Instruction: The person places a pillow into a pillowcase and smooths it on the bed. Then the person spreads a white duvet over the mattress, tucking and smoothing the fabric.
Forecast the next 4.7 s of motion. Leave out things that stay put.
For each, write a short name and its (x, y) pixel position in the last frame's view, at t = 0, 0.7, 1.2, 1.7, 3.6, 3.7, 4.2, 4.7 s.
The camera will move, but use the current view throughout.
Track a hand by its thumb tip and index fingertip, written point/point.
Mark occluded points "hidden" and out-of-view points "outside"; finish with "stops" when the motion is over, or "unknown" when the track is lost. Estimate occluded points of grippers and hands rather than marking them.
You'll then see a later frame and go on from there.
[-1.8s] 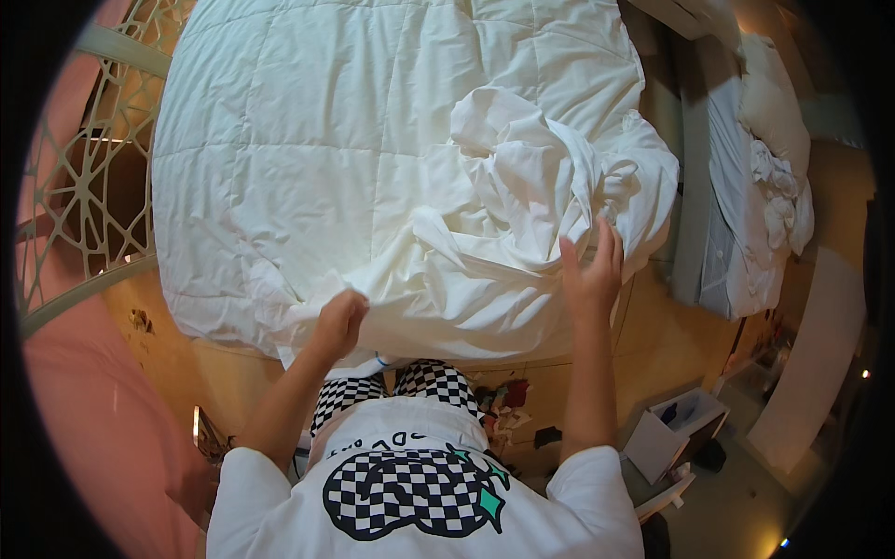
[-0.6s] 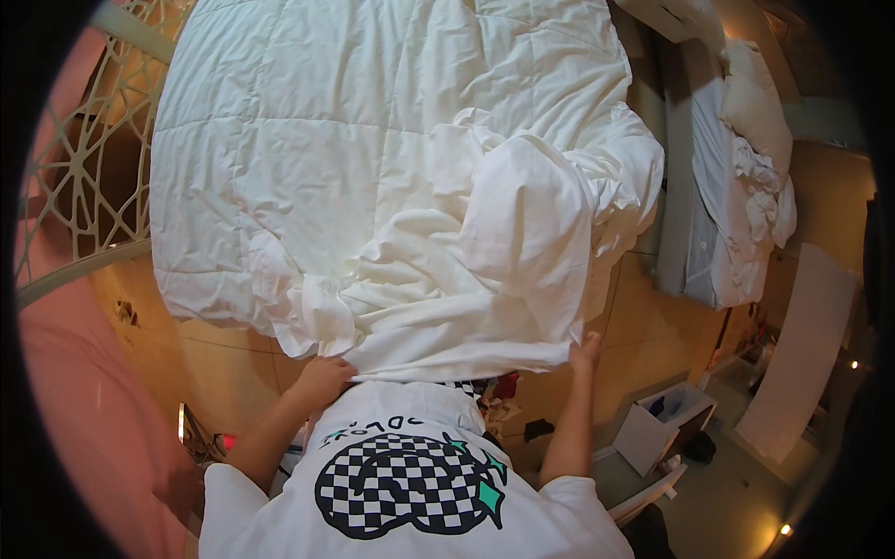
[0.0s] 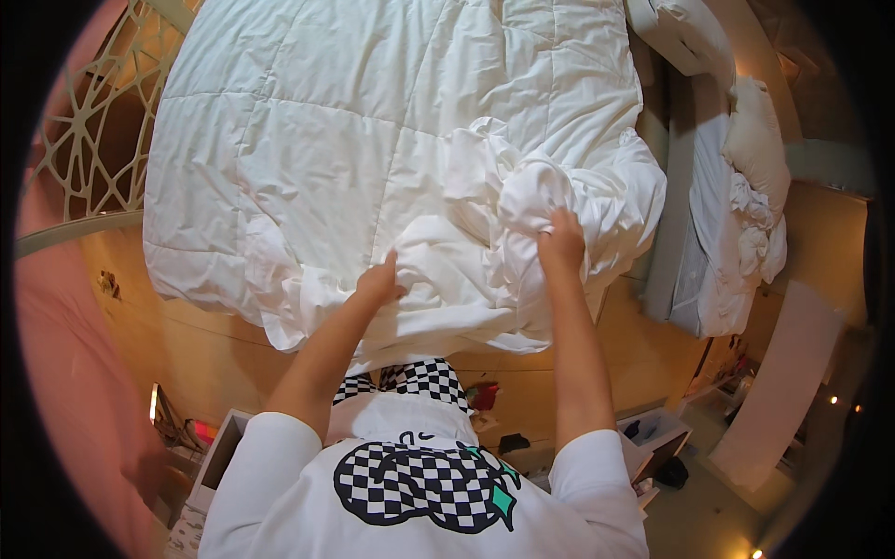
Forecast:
white duvet cover: (475, 259) (461, 193) (413, 203) (412, 199) (455, 219) (458, 214) (426, 215) (465, 228)
left hand: (403, 290)/(398, 258) (122, 273)/(109, 258) (237, 253)/(217, 224) (319, 241)/(315, 233) (189, 171)/(194, 143) (130, 155)/(143, 127) (337, 234)/(318, 189) (347, 203)/(354, 195)
right hand: (550, 230)/(555, 216) (718, 308)/(713, 299) (554, 297)/(565, 290) (481, 242)/(486, 239) (662, 313)/(666, 303) (672, 335)/(665, 322) (509, 265)/(547, 265) (623, 339)/(622, 335)

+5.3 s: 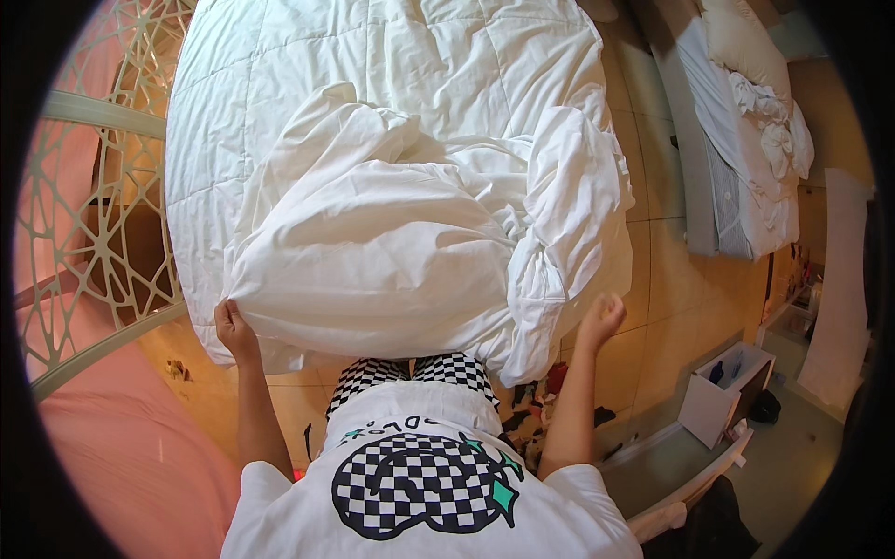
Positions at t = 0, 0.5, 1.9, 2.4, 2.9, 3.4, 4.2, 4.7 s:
white duvet cover: (427, 238) (410, 245) (392, 246) (395, 233) (403, 243) (371, 236) (303, 281) (347, 242)
left hand: (229, 298)/(234, 297) (131, 320)/(116, 317) (196, 323)/(181, 315) (354, 296)/(345, 279) (264, 349)/(269, 340) (325, 347)/(327, 344) (220, 428)/(211, 435) (233, 270)/(221, 255)
right hand: (599, 296)/(610, 294) (636, 286)/(638, 283) (463, 306)/(462, 280) (434, 282)/(444, 262) (638, 266)/(650, 259) (410, 273)/(413, 258) (474, 238)/(472, 248) (440, 175)/(445, 152)

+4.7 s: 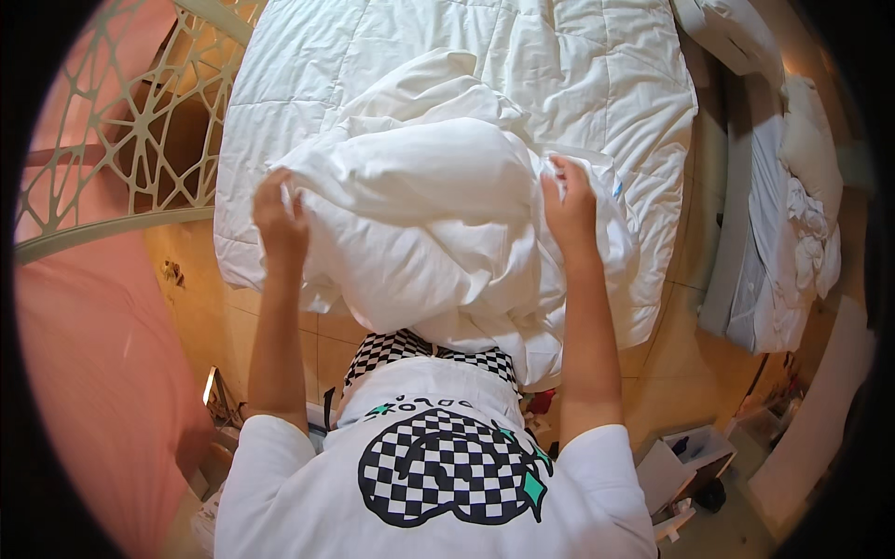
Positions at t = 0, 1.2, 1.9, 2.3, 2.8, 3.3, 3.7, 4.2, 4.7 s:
white duvet cover: (441, 210) (463, 238) (460, 221) (478, 227) (464, 219) (465, 221) (489, 232) (479, 234) (484, 226)
left hand: (299, 196)/(293, 176) (228, 304)/(233, 301) (461, 243)/(460, 227) (399, 147)/(392, 152) (452, 286)/(454, 261) (415, 260)/(413, 248) (512, 259)/(518, 240) (466, 231)/(473, 221) (414, 235)/(410, 208)
right hand: (546, 179)/(557, 160) (671, 262)/(666, 256) (516, 293)/(525, 285) (555, 334)/(559, 331) (514, 305)/(521, 292) (592, 265)/(593, 264) (576, 391)/(581, 393) (574, 375)/(575, 376) (557, 277)/(571, 269)

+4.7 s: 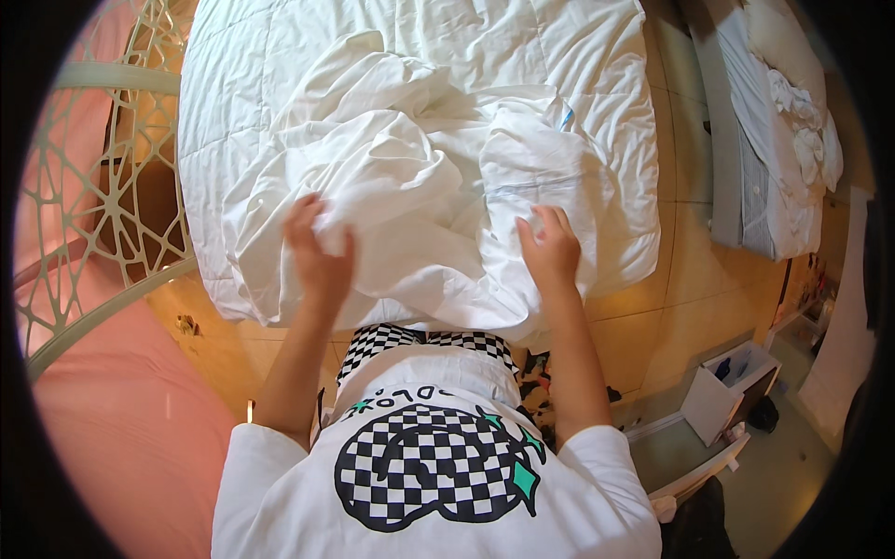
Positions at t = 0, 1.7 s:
white duvet cover: (413, 196) (433, 204)
left hand: (346, 226)/(327, 202) (423, 326)/(429, 324)
right hand: (521, 226)/(535, 213) (480, 348)/(473, 336)

